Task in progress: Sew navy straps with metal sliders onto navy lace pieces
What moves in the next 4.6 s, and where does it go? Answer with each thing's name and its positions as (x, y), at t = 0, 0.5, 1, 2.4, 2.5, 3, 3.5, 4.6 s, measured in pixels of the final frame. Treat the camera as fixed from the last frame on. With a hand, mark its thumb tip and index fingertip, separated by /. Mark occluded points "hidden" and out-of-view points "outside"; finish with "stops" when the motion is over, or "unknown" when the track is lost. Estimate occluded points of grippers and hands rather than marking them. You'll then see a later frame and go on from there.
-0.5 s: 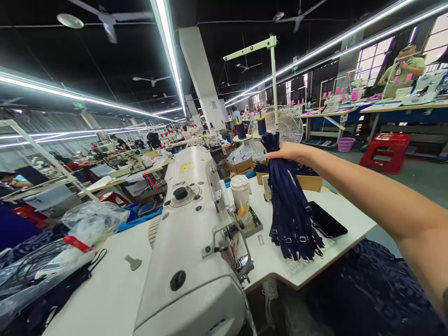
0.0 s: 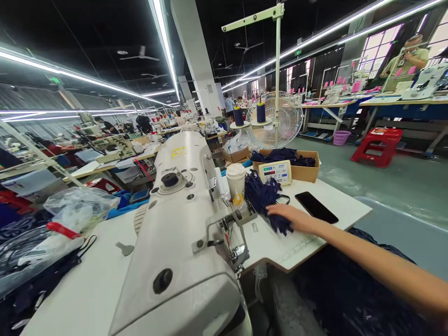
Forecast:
bundle of navy straps: (267, 198) (276, 210) (277, 208) (274, 219) (276, 215) (276, 215) (276, 215) (275, 223)
navy strap with metal slider: hidden hidden hidden hidden hidden (270, 273) (264, 279) (271, 304)
right hand: (281, 215)/(267, 211) (296, 224)/(282, 219) (264, 215)/(257, 214) (269, 219)/(262, 216) (274, 243)/(265, 235) (294, 243)/(282, 245) (296, 245)/(277, 235) (277, 209)/(267, 204)

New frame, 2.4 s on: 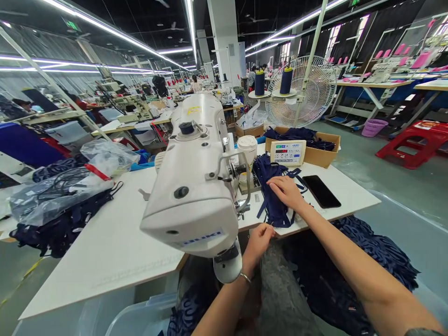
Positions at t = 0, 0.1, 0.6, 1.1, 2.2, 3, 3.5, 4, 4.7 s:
bundle of navy straps: (276, 190) (278, 187) (278, 187) (278, 187) (276, 192) (281, 200) stops
navy strap with metal slider: hidden hidden (263, 233) (257, 236) (259, 252) (258, 271) (261, 280) (249, 287) (257, 284)
left hand: (272, 225)/(275, 235) (272, 225)/(275, 234) (253, 227)/(256, 230) (247, 229)/(250, 229) (257, 238)/(259, 242) (267, 249)/(265, 257) (261, 262)/(261, 267) (248, 273)/(248, 279) (259, 274)/(258, 278)
right hand: (270, 190)/(265, 188) (271, 211)/(264, 203) (289, 216)/(278, 215) (291, 217)/(276, 206) (280, 183)/(272, 177) (262, 233)/(264, 238) (255, 172)/(257, 174) (244, 157)/(245, 157) (348, 236)/(351, 236)

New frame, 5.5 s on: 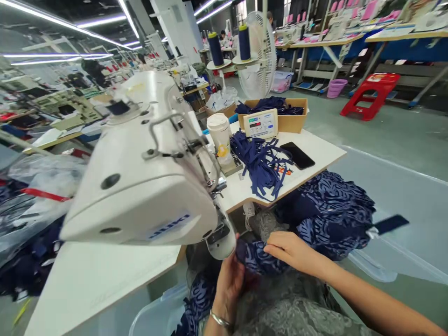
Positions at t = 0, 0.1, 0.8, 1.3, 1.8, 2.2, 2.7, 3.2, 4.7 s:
navy lace piece: (298, 245) (290, 245) (253, 284) (249, 280) (257, 261) (259, 259) (255, 259) (255, 259) (259, 256)
navy strap with metal slider: (238, 252) (225, 264) (216, 297) (235, 267) (228, 236) (229, 234) (224, 236) (225, 237) (233, 232)
left hand: (239, 243)/(242, 236) (227, 246)/(228, 240) (213, 295)/(212, 280) (227, 286)/(235, 268) (226, 264)/(228, 249) (228, 264)/(229, 245) (227, 262)/(224, 241) (226, 266)/(224, 242) (229, 260)/(225, 241)
right hand: (264, 248)/(273, 256) (260, 247)/(269, 256) (235, 318)/(230, 306) (240, 274)/(234, 266) (231, 240)/(242, 241) (232, 230)/(232, 227) (226, 227)/(228, 236) (227, 226)/(231, 236) (240, 233)/(244, 236)

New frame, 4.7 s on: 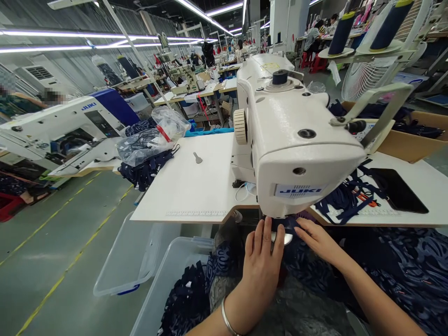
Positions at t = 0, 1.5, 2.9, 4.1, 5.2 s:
navy lace piece: (309, 261) (300, 257) (300, 252) (307, 258) (297, 253)
navy strap with metal slider: hidden hidden (349, 213) (323, 222) (289, 223)
left hand: (277, 245)/(282, 227) (272, 246)/(282, 228) (264, 245)/(281, 229) (284, 250)/(291, 238) (281, 249)/(290, 235)
right hand: (292, 229)/(292, 234) (288, 213)/(289, 215) (347, 216)/(342, 219) (326, 227)/(324, 233) (290, 218)/(288, 216)

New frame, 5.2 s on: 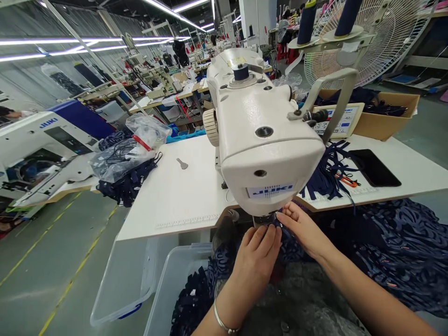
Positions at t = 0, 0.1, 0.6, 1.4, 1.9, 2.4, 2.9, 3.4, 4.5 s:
navy lace piece: (288, 247) (289, 248) (289, 246) (295, 246) (298, 247) stops
left hand: (273, 246)/(280, 231) (273, 248)/(282, 233) (275, 254)/(283, 237) (285, 247)/(284, 230) (284, 237)/(278, 221) stops
right hand: (278, 213)/(277, 212) (275, 212)/(277, 214) (275, 211)/(274, 208) (278, 206)/(276, 209) (274, 202)/(263, 201) (273, 202)/(265, 201) (273, 202)/(264, 203) (270, 201)/(267, 207) (272, 200)/(263, 195)

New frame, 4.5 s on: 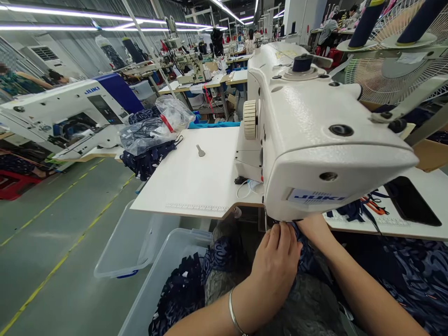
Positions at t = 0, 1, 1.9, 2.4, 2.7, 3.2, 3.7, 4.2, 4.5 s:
navy lace piece: (313, 261) (279, 256) (278, 267) (296, 274) (295, 277) (294, 278) (296, 282) (297, 283) (301, 280)
navy strap with metal slider: (293, 224) hidden hidden (294, 252) (291, 253) (291, 252) (291, 261) (290, 270) (291, 257)
left hand: (297, 244)/(292, 226) (239, 249)/(227, 258) (231, 239)/(232, 234) (286, 251)/(289, 249) (282, 249)/(288, 249) (283, 251)/(287, 251) (282, 263)/(296, 252) (295, 276)/(299, 280) (292, 267)/(291, 270)

